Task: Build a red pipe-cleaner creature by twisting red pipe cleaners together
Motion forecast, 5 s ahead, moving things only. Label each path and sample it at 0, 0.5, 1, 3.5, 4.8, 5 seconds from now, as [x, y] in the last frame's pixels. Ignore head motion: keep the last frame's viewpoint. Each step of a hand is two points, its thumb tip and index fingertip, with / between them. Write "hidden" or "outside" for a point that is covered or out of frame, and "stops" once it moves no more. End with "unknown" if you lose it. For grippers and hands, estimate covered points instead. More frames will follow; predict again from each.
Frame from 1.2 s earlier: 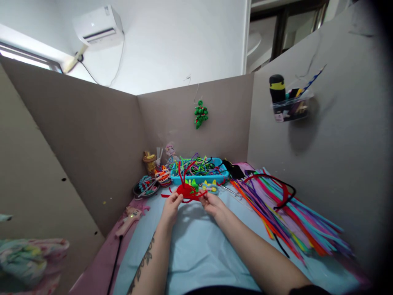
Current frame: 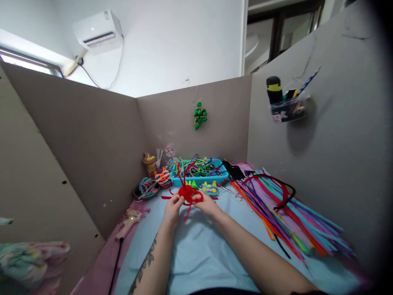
right hand: [191, 202]/[191, 202] [191, 207]/[183, 204] [186, 217]/[177, 214] [193, 193]/[196, 200] [193, 195]/[193, 198] [200, 192]/[199, 187]

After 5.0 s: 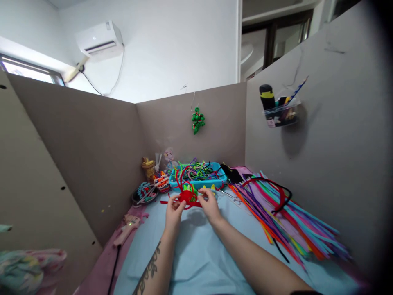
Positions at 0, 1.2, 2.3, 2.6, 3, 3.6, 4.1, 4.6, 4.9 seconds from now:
red pipe-cleaner creature: [187, 197] [184, 197] [191, 200] [190, 199] [187, 198] [173, 195] [187, 197] stops
left hand: [186, 201]/[181, 198] [186, 204]/[180, 202] [193, 211]/[188, 207] [192, 209]/[186, 205] [188, 204]/[181, 202] [174, 199]/[169, 200] [189, 205]/[182, 203] stops
right hand: [199, 196]/[197, 191] [204, 190]/[202, 188] [200, 196]/[204, 199] [198, 202]/[201, 202] [191, 209]/[189, 200] [187, 234]/[182, 234] [192, 201]/[192, 197] stops

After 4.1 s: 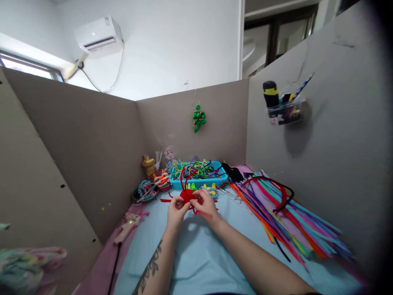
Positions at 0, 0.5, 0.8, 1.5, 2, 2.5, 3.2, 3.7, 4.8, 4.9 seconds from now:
right hand: [193, 199]/[193, 195] [194, 197]/[194, 197] [194, 199]/[192, 196] [194, 200]/[194, 201] [195, 198]/[193, 197] [195, 196]/[194, 200] [192, 200]/[193, 197] [193, 198]/[194, 199] [197, 192]/[197, 195] [196, 193]/[197, 198]

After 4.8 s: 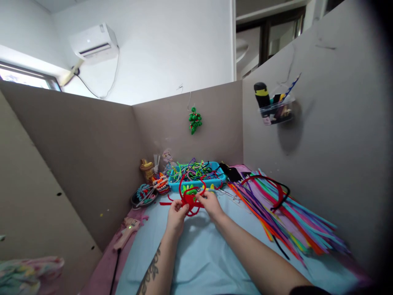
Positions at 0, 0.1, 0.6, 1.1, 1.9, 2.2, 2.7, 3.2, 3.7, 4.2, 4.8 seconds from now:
left hand: [187, 204]/[181, 205] [187, 204]/[181, 204] [186, 203]/[181, 198] [186, 203]/[180, 200] [189, 204]/[183, 203] [188, 203]/[183, 201] [193, 210]/[188, 201] [188, 204]/[184, 200] [190, 205]/[187, 199] stops
right hand: [195, 194]/[196, 197] [194, 195]/[195, 200] [191, 199]/[195, 206] [191, 202]/[192, 203] [195, 195]/[198, 201] [193, 197]/[191, 202] [193, 197]/[193, 202] [193, 202]/[191, 200] [194, 202]/[193, 203] [191, 200]/[192, 198] [193, 197]/[192, 200]

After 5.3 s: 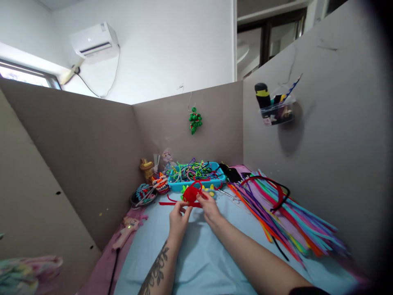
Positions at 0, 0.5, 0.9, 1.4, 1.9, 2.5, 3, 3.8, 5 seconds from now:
red pipe-cleaner creature: [191, 195] [186, 196] [187, 196] [187, 196] [184, 198] [187, 200] [187, 200] [181, 199] [186, 201]
left hand: [191, 207]/[188, 205] [188, 204]/[183, 205] [185, 205]/[182, 204] [188, 206]/[183, 203] [187, 206]/[186, 204] [186, 204]/[185, 201] [186, 204]/[184, 202] [182, 201]/[180, 200] [185, 205]/[184, 203]
right hand: [197, 193]/[196, 196] [192, 200]/[191, 199] [191, 201]/[192, 201] [192, 200]/[190, 199] [190, 201]/[190, 203] [202, 199]/[196, 198] [197, 198]/[195, 198] [204, 201]/[199, 201] [196, 196]/[199, 196]

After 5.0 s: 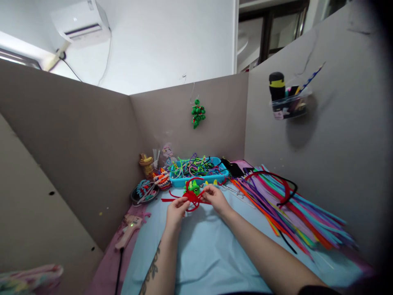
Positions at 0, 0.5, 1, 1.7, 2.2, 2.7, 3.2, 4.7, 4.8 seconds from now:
right hand: [202, 193]/[204, 192] [197, 199]/[197, 200] [203, 192]/[202, 192] [203, 192]/[204, 192] [204, 193]/[203, 192] [200, 197]/[199, 198] [190, 207]/[190, 200] [196, 199]/[197, 202] [195, 198]/[197, 203]

